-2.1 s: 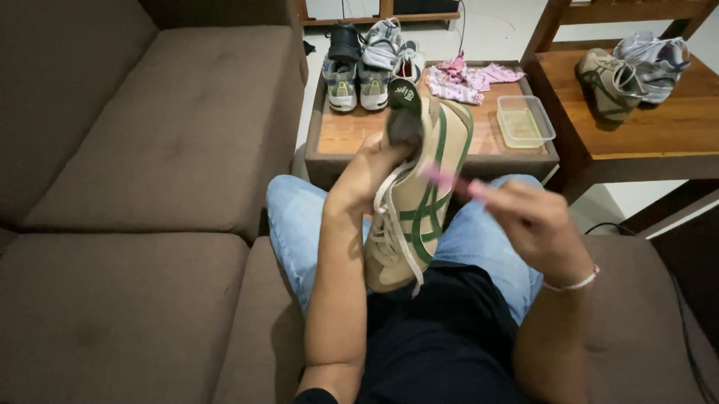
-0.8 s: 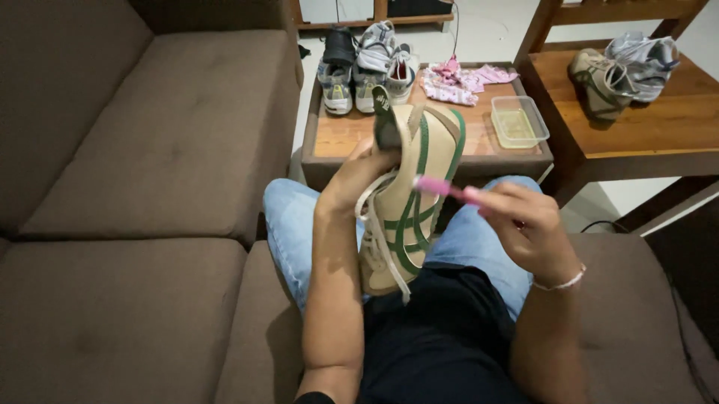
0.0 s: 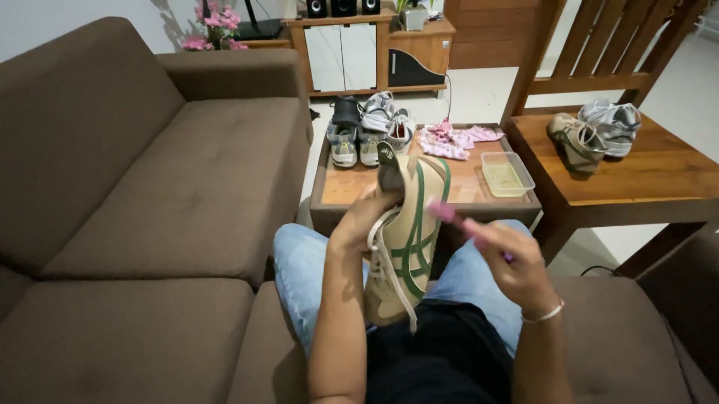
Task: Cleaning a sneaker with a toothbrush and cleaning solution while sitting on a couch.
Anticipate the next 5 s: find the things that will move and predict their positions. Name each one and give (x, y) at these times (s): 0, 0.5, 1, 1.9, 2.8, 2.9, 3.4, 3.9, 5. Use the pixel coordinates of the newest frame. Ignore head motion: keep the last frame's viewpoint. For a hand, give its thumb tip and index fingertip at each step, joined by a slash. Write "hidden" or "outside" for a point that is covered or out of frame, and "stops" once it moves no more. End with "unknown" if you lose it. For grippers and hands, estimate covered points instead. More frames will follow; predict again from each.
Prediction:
pink toothbrush: (465, 226) (456, 232) (458, 223) (453, 237) (465, 225) (457, 242) (476, 217) (456, 243) (458, 240)
left hand: (408, 192)/(416, 184) (407, 195)/(417, 182) (402, 187)/(411, 184) (404, 164)/(408, 174) (429, 193)/(434, 181) (426, 194)/(431, 184) (425, 190)/(429, 173) (425, 189)/(431, 172) (415, 188)/(424, 183)
right hand: (473, 238)/(462, 219) (467, 244)/(457, 224) (472, 241)/(458, 223) (473, 249)/(455, 231) (480, 241)/(467, 222) (476, 247)/(461, 229) (485, 236)/(473, 220) (475, 248)/(461, 237) (480, 243)/(463, 235)

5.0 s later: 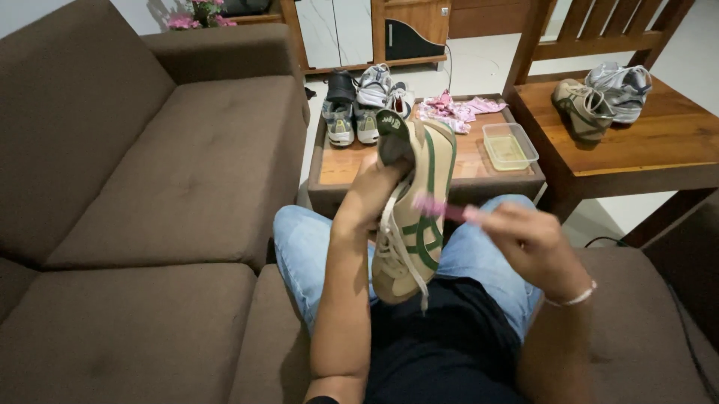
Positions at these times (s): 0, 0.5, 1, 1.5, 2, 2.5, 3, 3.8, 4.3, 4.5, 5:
beige sneaker with green stripes: (411, 210) (412, 209) (386, 172) (408, 186) (422, 202) (424, 201) (428, 206) (407, 210) stops
pink toothbrush: (461, 213) (475, 182) (453, 206) (470, 164) (386, 111) (416, 136) (435, 99) (449, 175) (452, 163) (435, 186) (436, 192)
left hand: (415, 161)/(425, 156) (414, 162)/(425, 160) (346, 129)/(347, 132) (377, 127)/(370, 137) (392, 134)/(391, 141) (406, 147)/(395, 144) (412, 143)/(405, 147) (412, 174)/(415, 159) (409, 171)/(414, 157) (407, 170)/(412, 158) (410, 178)/(416, 163)
right hand: (483, 216)/(466, 208) (481, 203)/(473, 182) (445, 231)/(446, 228) (447, 173)/(456, 192) (398, 138)/(405, 146) (429, 155)/(422, 159) (444, 145)/(427, 147) (461, 187)/(446, 174) (467, 187)/(448, 175) (460, 197)/(440, 187) (457, 199)/(438, 188)

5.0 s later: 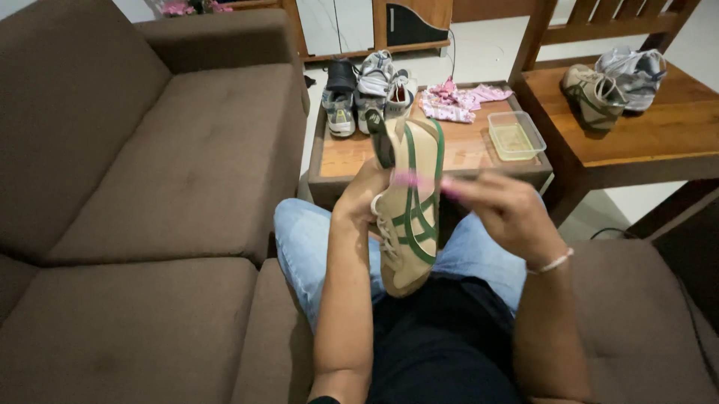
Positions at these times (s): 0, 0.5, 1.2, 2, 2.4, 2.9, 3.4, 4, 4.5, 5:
beige sneaker with green stripes: (409, 204) (398, 198) (399, 197) (361, 194) (375, 196) (384, 181) (410, 177) (404, 177) (402, 174) (407, 181)
pink toothbrush: (440, 186) (433, 220) (439, 178) (513, 169) (524, 150) (504, 121) (433, 124) (449, 154) (468, 222) (435, 164)
left hand: (413, 170)/(419, 155) (404, 151)/(406, 135) (399, 152)/(402, 131) (346, 158)/(369, 140) (371, 160)/(391, 151) (380, 146)/(394, 136) (373, 123)/(371, 103) (384, 131)/(383, 112) (392, 131)/(392, 113) (407, 138)/(406, 119)
right hand: (463, 193)/(443, 182) (466, 215)/(439, 206) (462, 198)/(439, 185) (514, 181)/(511, 161) (515, 169)/(516, 153) (510, 142)/(505, 122) (458, 145)/(440, 137) (467, 161)/(450, 150) (470, 251)/(472, 220) (460, 169)/(441, 161)

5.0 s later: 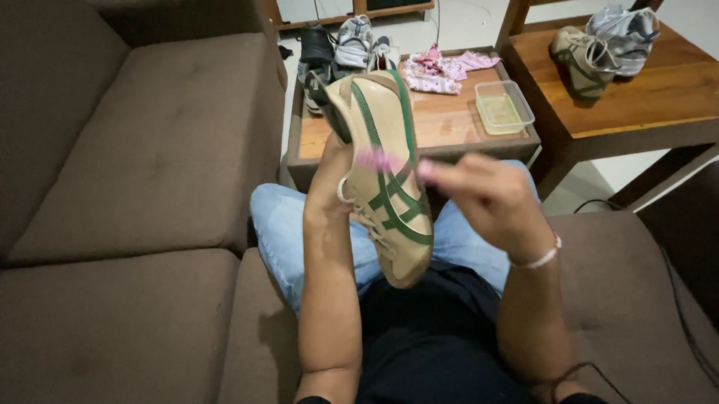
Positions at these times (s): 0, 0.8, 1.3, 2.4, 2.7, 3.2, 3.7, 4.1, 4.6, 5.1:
pink toothbrush: (413, 167) (433, 121) (442, 124) (440, 136) (431, 156) (442, 137) (428, 168) (431, 143) stops
left hand: (383, 132)/(383, 109) (385, 137)/(393, 122) (383, 134)/(386, 113) (386, 138)/(389, 119) (386, 140)/(391, 122) (378, 136)/(390, 122) (373, 136)/(384, 122) (369, 119)/(386, 119) (368, 127)/(380, 107) (376, 128)/(383, 103)
right hand: (442, 172)/(421, 165) (460, 145)/(446, 127) (463, 154)/(452, 134) (461, 161)/(450, 142) (461, 174)/(447, 155) (461, 164)/(448, 146) (455, 175)/(436, 169) (453, 159)/(439, 144) (451, 153)/(434, 143) (455, 153)/(439, 142)

